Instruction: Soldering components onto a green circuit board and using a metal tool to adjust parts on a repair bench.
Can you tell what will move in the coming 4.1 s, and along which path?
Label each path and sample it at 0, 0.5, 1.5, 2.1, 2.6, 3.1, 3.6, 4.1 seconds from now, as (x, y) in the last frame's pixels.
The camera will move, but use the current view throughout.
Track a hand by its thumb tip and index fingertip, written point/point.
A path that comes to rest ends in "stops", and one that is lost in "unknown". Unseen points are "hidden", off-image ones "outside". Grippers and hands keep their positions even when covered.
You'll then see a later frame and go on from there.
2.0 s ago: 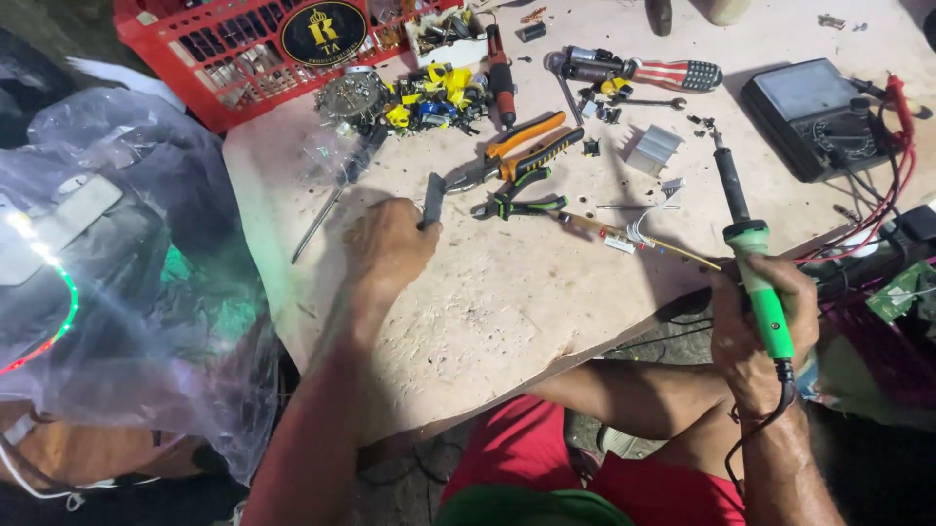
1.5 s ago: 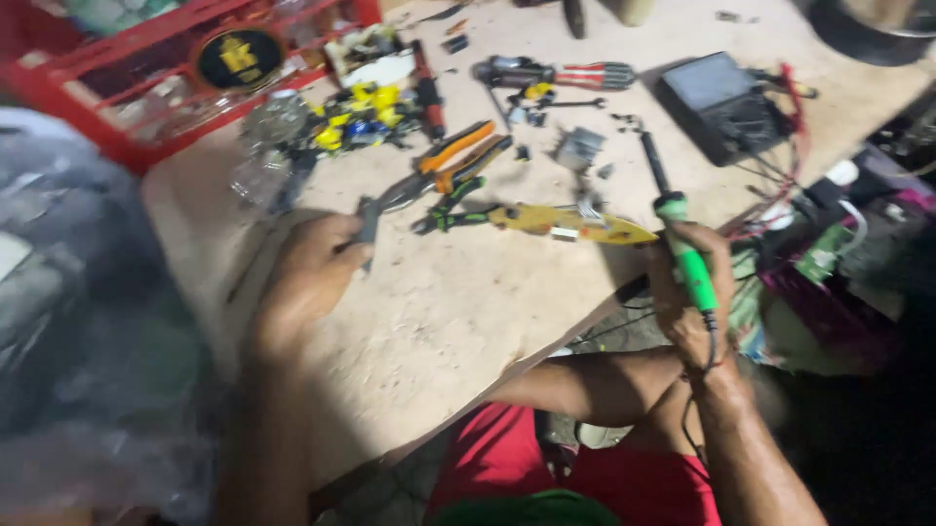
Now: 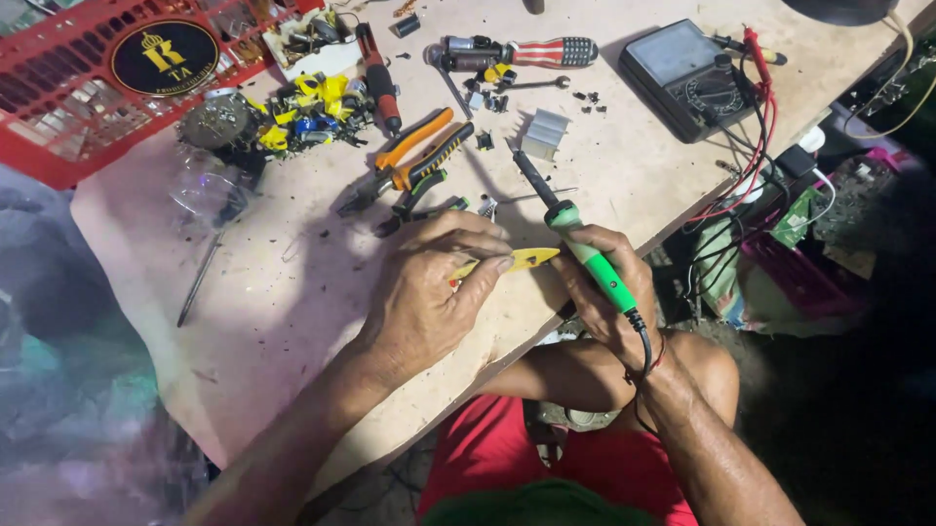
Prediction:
green soldering iron: (570, 231) (565, 232) (565, 242) (560, 244) (561, 244) (557, 251) (627, 293) (668, 424)
green and yellow circuit board: (486, 264) (479, 272) (483, 275) (495, 272) (497, 275) (476, 296) (472, 296) (463, 304)
flat metal blade: (480, 243) (513, 245) (537, 246) (521, 259) (526, 264) (519, 319) (516, 359) (515, 393)
left hand: (507, 255)/(514, 253) (531, 254)/(527, 250) (535, 257)/(522, 262) (537, 267)/(539, 268) (534, 272)/(529, 276) (515, 300)/(531, 305) (514, 323)/(533, 322) (523, 354)/(523, 348)
right hand: (552, 260)/(571, 229) (550, 262)/(565, 233) (550, 272)/(563, 245) (551, 276)/(559, 251) (551, 276)/(560, 247) (553, 284)/(558, 258) (617, 341)/(612, 308) (692, 466)/(684, 434)

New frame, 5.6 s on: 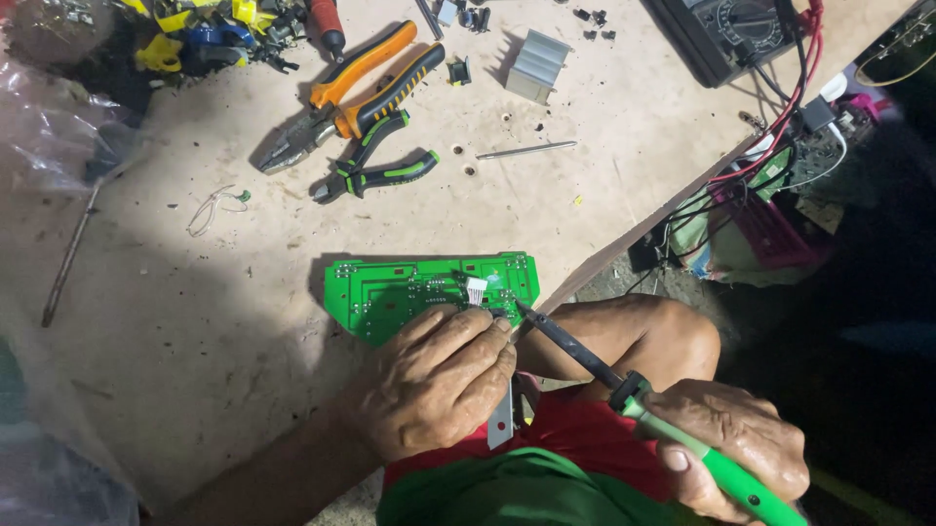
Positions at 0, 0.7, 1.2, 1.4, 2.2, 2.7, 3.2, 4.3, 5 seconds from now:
right hand: (666, 452)/(653, 417) (670, 447)/(652, 417) (673, 448)/(652, 417) (668, 449)/(652, 417) (673, 435)/(655, 414) (677, 429)/(660, 413) (674, 438)/(655, 411) (671, 448)/(654, 413) (675, 440)/(658, 415)

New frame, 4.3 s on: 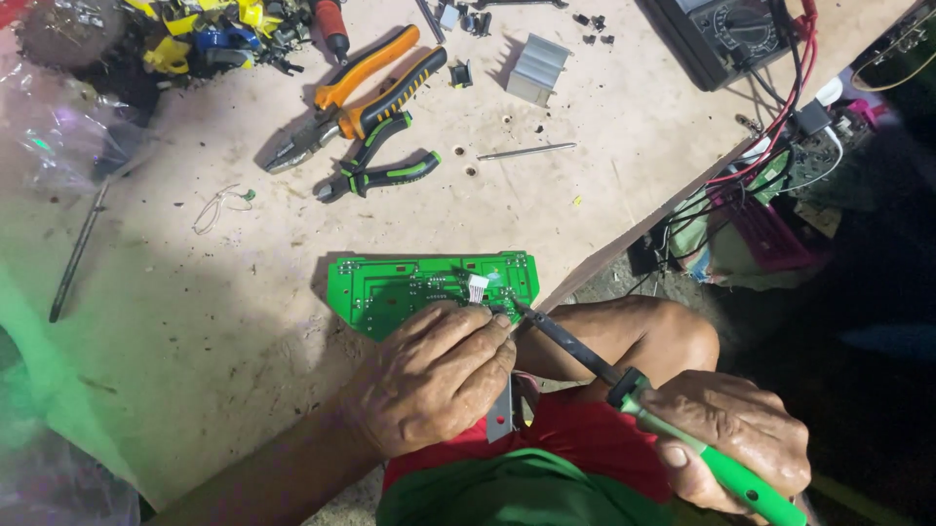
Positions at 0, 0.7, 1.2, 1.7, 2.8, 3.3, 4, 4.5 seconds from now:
green soldering iron: (641, 399) (644, 396) (653, 375) (654, 380) (622, 411) (621, 412) (634, 397) (651, 369)
right hand: (664, 445)/(648, 411) (668, 437)/(652, 413) (687, 401)/(660, 372) (688, 405)/(662, 380) (639, 463)/(630, 423) (645, 457)/(631, 426) (667, 430)/(647, 418) (686, 383)/(658, 359)

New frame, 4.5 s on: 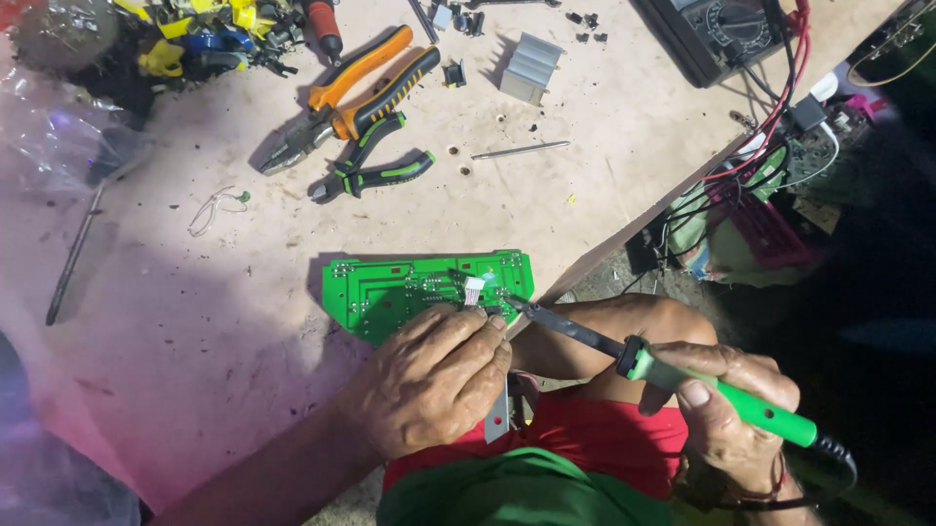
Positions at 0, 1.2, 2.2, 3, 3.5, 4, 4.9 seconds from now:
green soldering iron: (648, 365) (640, 378) (631, 381) (647, 381) (639, 382) (644, 388) (628, 393)
right hand: (683, 379)/(655, 356) (670, 405)/(649, 377) (661, 407)/(640, 382) (679, 415)/(659, 380) (667, 409)/(644, 381) (673, 421)/(653, 397) (675, 446)/(630, 415)

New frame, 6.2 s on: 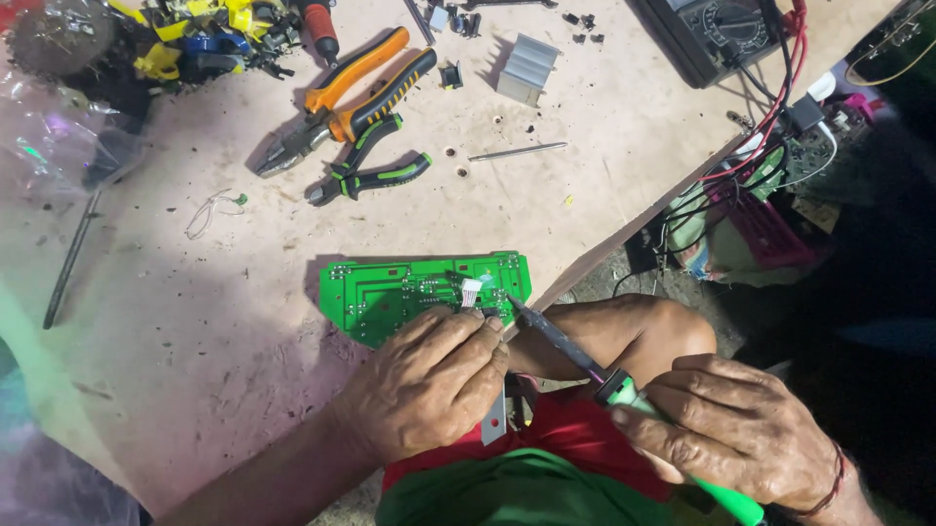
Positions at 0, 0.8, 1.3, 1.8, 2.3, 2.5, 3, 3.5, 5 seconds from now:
green soldering iron: (624, 396) (651, 347) (652, 354) (647, 365) (648, 369) (647, 370) (642, 377) (645, 372) (624, 251)
green and yellow circuit board: (424, 297) (422, 297) (423, 298) (422, 298) (423, 298) (423, 298) (425, 300) (423, 298) (472, 266)
flat metal blade: (494, 408) (492, 408) (492, 409) (493, 409) (493, 408) (492, 409) (493, 411) (494, 408) (474, 260)
left hand: (499, 362)/(503, 350) (495, 361)/(501, 351) (500, 351)/(501, 348) (497, 359)/(501, 350) (497, 361)/(503, 350) (499, 355)/(502, 351) (500, 359)/(503, 353) (497, 364)/(502, 352) (489, 267)/(497, 255)
right hand: (653, 449)/(622, 417) (682, 379)/(655, 357) (680, 386)/(657, 358) (671, 407)/(649, 370) (670, 410)/(646, 373) (666, 411)/(648, 375) (658, 422)/(643, 383) (660, 413)/(646, 377) (577, 297)/(603, 262)

